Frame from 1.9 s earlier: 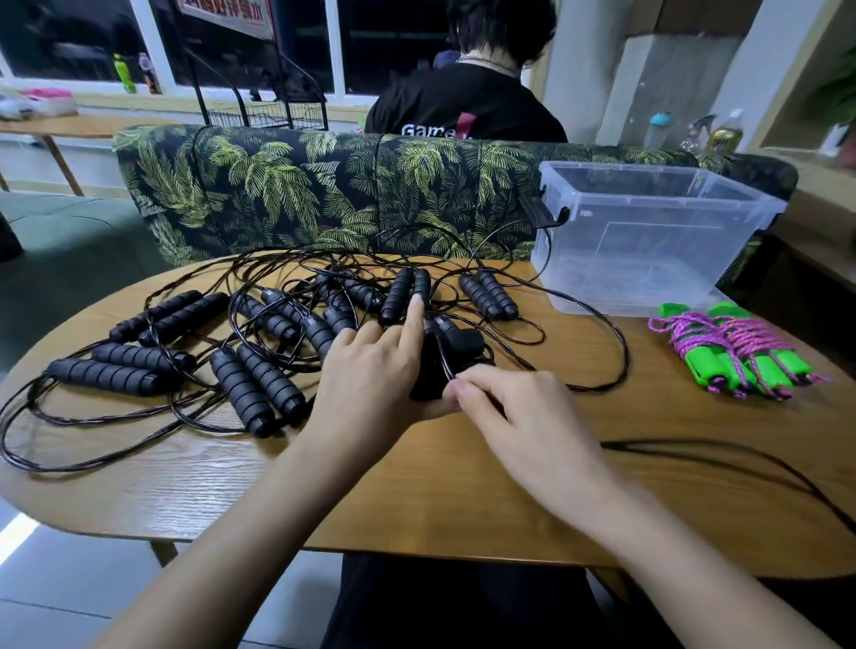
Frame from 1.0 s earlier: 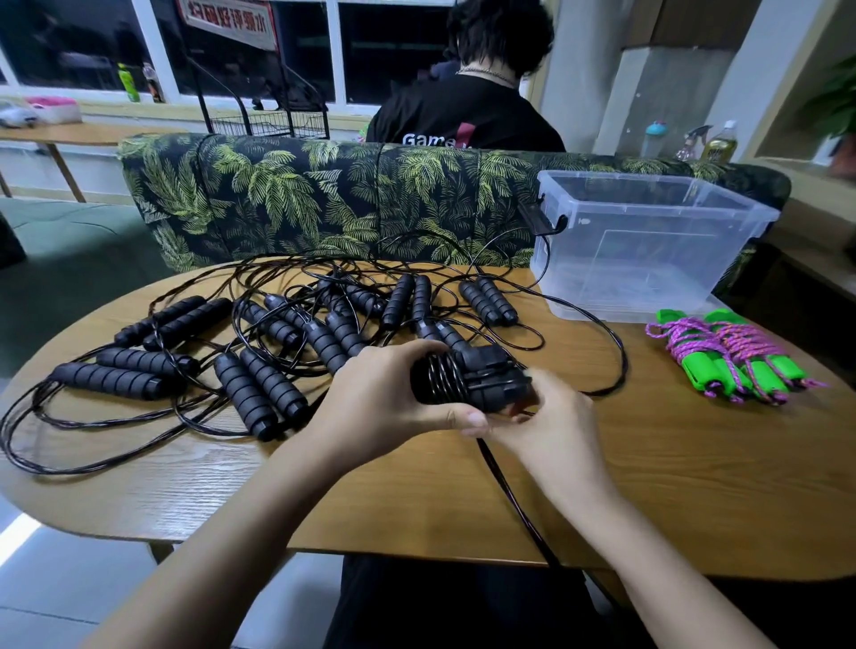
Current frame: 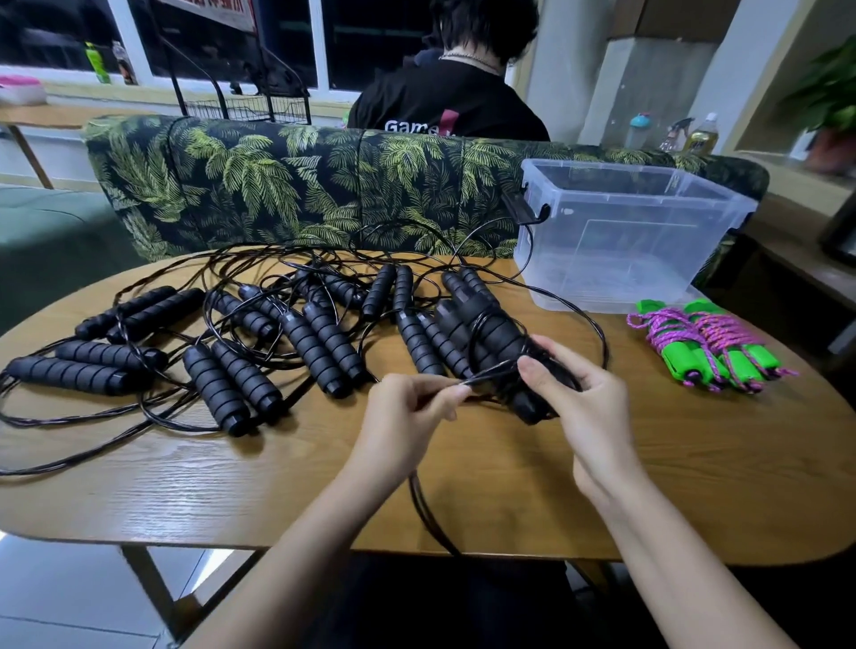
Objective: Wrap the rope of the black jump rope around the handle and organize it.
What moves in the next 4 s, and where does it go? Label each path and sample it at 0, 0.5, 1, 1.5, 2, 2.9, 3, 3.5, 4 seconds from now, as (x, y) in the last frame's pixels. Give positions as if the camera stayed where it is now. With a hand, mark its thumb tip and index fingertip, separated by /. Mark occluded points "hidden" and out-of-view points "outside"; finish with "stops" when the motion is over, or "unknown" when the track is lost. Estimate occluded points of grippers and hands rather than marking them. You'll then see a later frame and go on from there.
black jump rope with foam handles: (506, 355) (481, 391) (502, 399) (503, 421) (491, 421) (504, 410) (509, 408) (497, 415) (494, 412)
left hand: (466, 386)/(466, 413) (459, 392)/(461, 383) (494, 421)/(486, 397) (467, 412)/(468, 385) (472, 413)/(459, 385) (479, 422)/(477, 366) (472, 413)/(476, 361) (475, 403)/(485, 395) (473, 406)/(462, 383)
right hand: (518, 363)/(529, 331) (506, 389)/(516, 360) (479, 447)/(513, 361) (489, 449)/(516, 384) (526, 434)/(521, 380) (466, 465)/(518, 367) (476, 456)/(524, 367) (488, 452)/(516, 373) (481, 439)/(526, 364)

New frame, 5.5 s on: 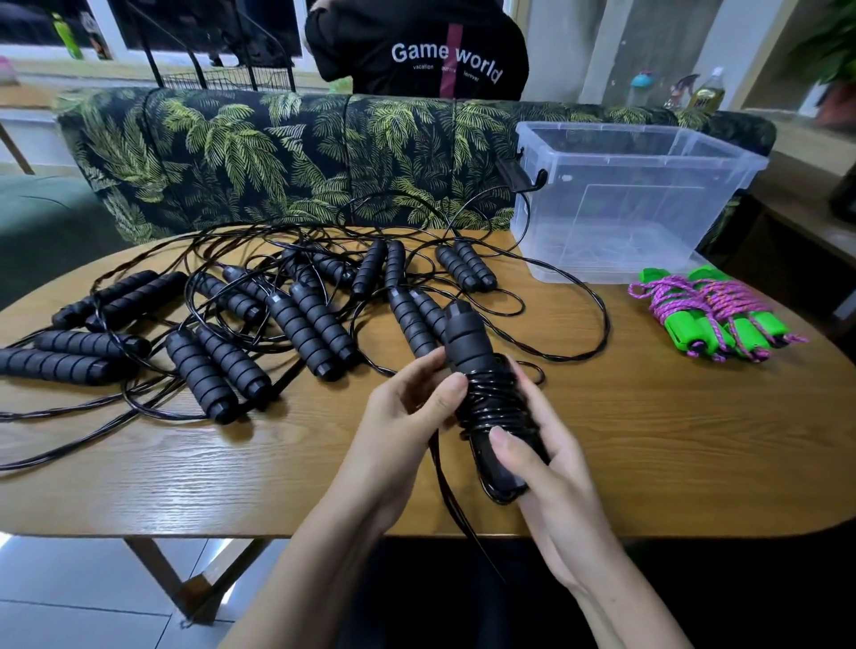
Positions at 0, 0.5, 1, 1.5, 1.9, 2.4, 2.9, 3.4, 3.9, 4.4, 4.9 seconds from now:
black jump rope with foam handles: (490, 399) (491, 396) (486, 399) (485, 396) (496, 404) (471, 408) (483, 411) (480, 405) (506, 383) (496, 400) (485, 395)
left hand: (463, 385)/(456, 352) (475, 384)/(446, 345) (451, 378)/(445, 352) (480, 399)/(450, 346) (468, 402)/(461, 343) (457, 382)/(436, 344) (453, 400)/(435, 347) (465, 395)/(439, 343) (452, 401)/(465, 366) (455, 390)/(452, 355) (474, 379)/(466, 341)
right hand: (477, 447)/(491, 360) (487, 420)/(513, 346) (503, 401)/(510, 347) (470, 449)/(492, 348) (450, 442)/(503, 352) (471, 438)/(490, 361) (489, 436)/(505, 354) (466, 428)/(495, 338) (478, 435)/(525, 334) (473, 453)/(509, 335) (472, 437)/(507, 336)

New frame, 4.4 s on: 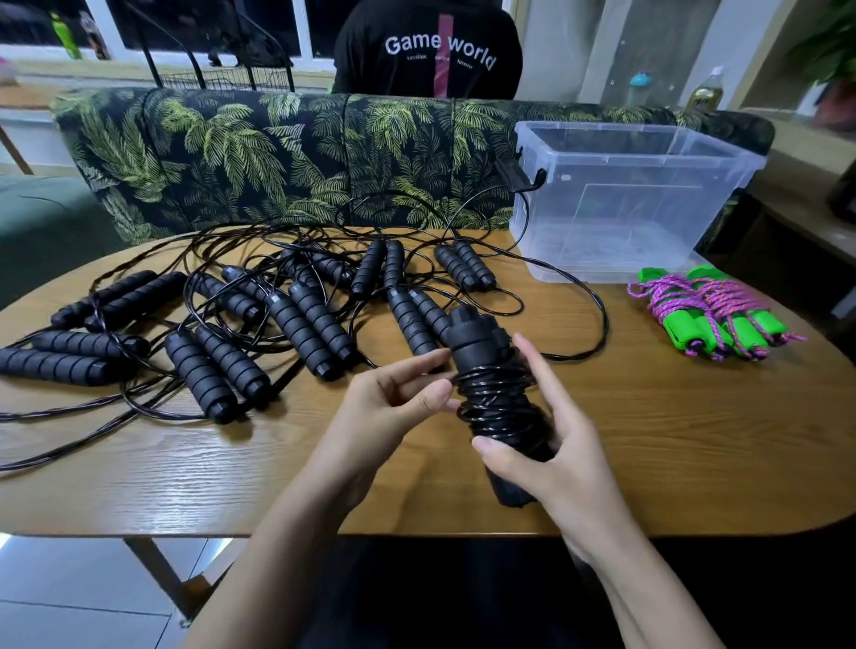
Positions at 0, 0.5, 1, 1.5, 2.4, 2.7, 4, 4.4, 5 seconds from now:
black jump rope with foam handles: (495, 399) (483, 394) (493, 404) (480, 391) (477, 408) (496, 408) (474, 405) (472, 423) (469, 415)
left hand: (453, 389)/(451, 355) (472, 378)/(465, 340) (454, 375)/(446, 355) (458, 371)/(439, 355) (460, 366)/(447, 330) (488, 386)/(477, 336) (445, 364)/(444, 342) (420, 380)/(444, 372) (451, 410)/(451, 395)
right hand: (471, 452)/(508, 334) (470, 435)/(505, 335) (486, 430)/(508, 353) (470, 414)/(506, 325) (476, 431)/(486, 352) (457, 420)/(505, 330) (444, 447)/(468, 354) (454, 467)/(469, 360) (451, 453)/(464, 378)

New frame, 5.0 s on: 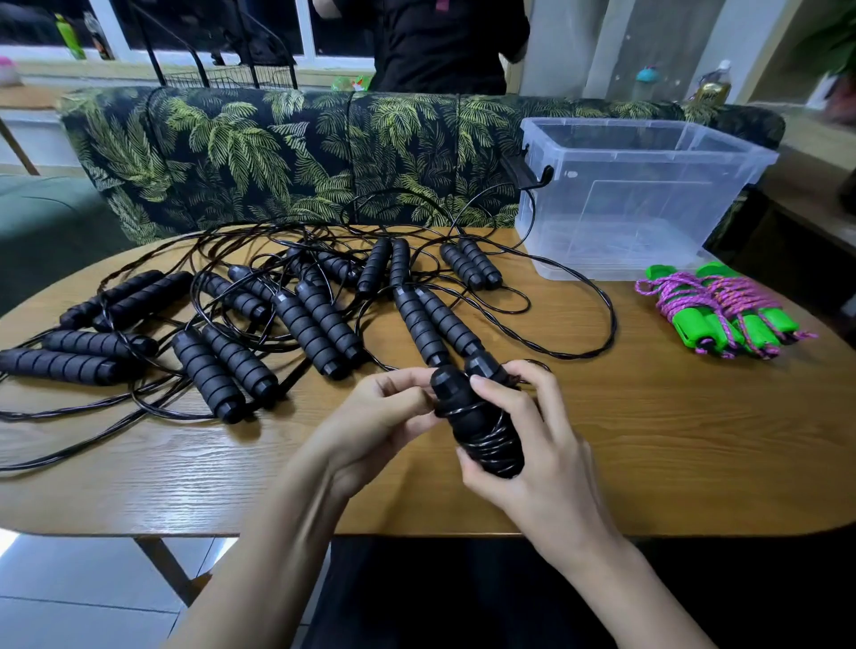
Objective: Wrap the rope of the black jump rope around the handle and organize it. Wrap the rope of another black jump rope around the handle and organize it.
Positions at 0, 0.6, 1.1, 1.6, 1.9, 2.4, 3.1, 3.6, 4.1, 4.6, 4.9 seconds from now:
black jump rope with foam handles: (479, 415) (627, 308) (622, 282) (633, 302) stops
black jump rope with foam handles: (436, 324) (436, 324) (436, 324) (436, 317) (425, 306) (393, 374) (430, 371) (479, 369) (499, 363) (477, 331) (466, 341)
left hand: (460, 409)/(461, 394) (437, 353)/(442, 324) (462, 330)/(451, 294) (441, 325)/(405, 299) (413, 304)/(418, 315) (408, 380)/(405, 365) (413, 340)/(417, 345) (425, 330)/(434, 324) (395, 309)/(395, 297) (407, 194)/(423, 184) (374, 271)/(397, 233)
right hand: (461, 454)/(473, 378) (602, 310)/(638, 258) (601, 282)/(641, 255) (453, 317)/(460, 299) (448, 310)/(454, 303) (481, 335)/(489, 312) (458, 319)/(456, 340) (497, 370)/(495, 341) (543, 343)/(544, 314) (540, 339)/(542, 309) (528, 349)/(528, 321)

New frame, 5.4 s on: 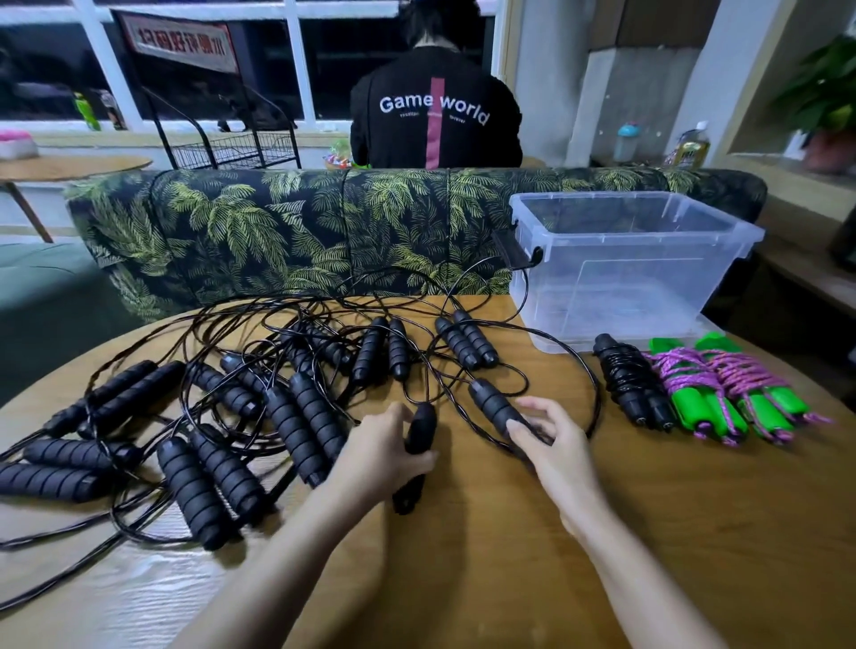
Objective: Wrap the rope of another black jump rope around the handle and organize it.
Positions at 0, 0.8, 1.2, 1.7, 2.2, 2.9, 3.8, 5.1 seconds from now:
black jump rope with foam handles: (461, 434) (474, 440) (481, 436) (481, 436) (473, 457) (410, 455) (420, 500) (410, 497)
left hand: (437, 454)/(412, 421) (406, 460)/(403, 458) (393, 354)/(432, 342) (412, 452)/(407, 437) (444, 459)/(425, 440) (433, 475)/(403, 421) (410, 533)/(431, 489) (393, 540)/(385, 513)
right hand: (509, 423)/(513, 401) (513, 427)/(519, 408) (520, 419)/(525, 400) (523, 423)/(529, 405) (493, 463)/(505, 446) (482, 535)/(474, 502) (521, 464)/(523, 452) (530, 483)/(549, 485)

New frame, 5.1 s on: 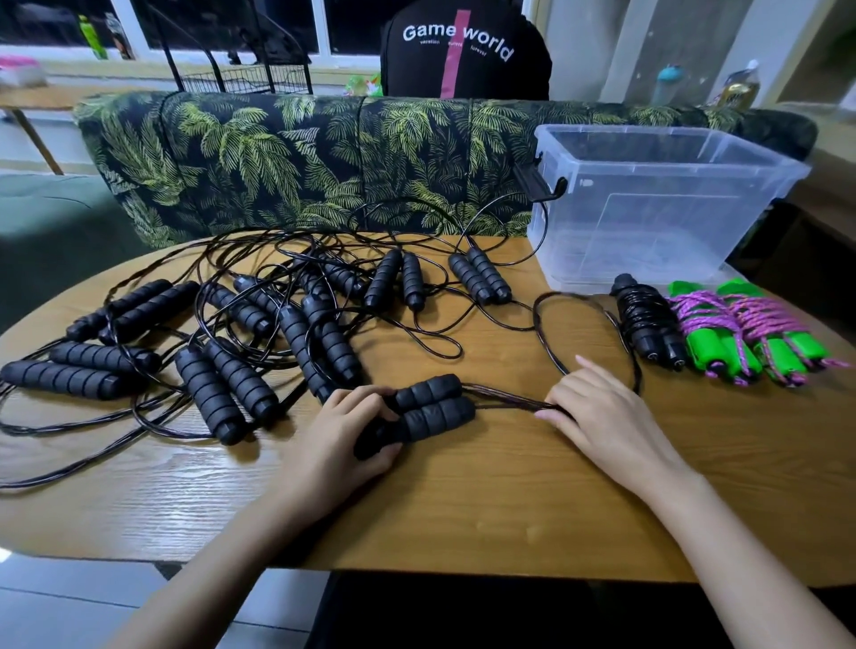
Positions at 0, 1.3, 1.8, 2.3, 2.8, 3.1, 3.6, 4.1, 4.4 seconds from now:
black jump rope with foam handles: (417, 411) (433, 387) (441, 388) (467, 412) (442, 330) (468, 333) (480, 334) (436, 311) (495, 397)
left hand: (400, 446)/(393, 422) (427, 406)/(413, 362) (434, 418)/(418, 362) (463, 440)/(446, 328) (433, 365)/(405, 294) (458, 373)/(434, 289) (500, 377)/(454, 302) (447, 352)/(413, 277) (490, 437)/(482, 336)
right hand: (536, 405)/(555, 409) (493, 438)/(499, 443) (532, 419)/(541, 434) (453, 308)/(473, 337) (455, 387)/(448, 406) (459, 378)/(450, 370) (473, 391)/(460, 385) (553, 366)/(574, 394) (516, 285)/(536, 307)

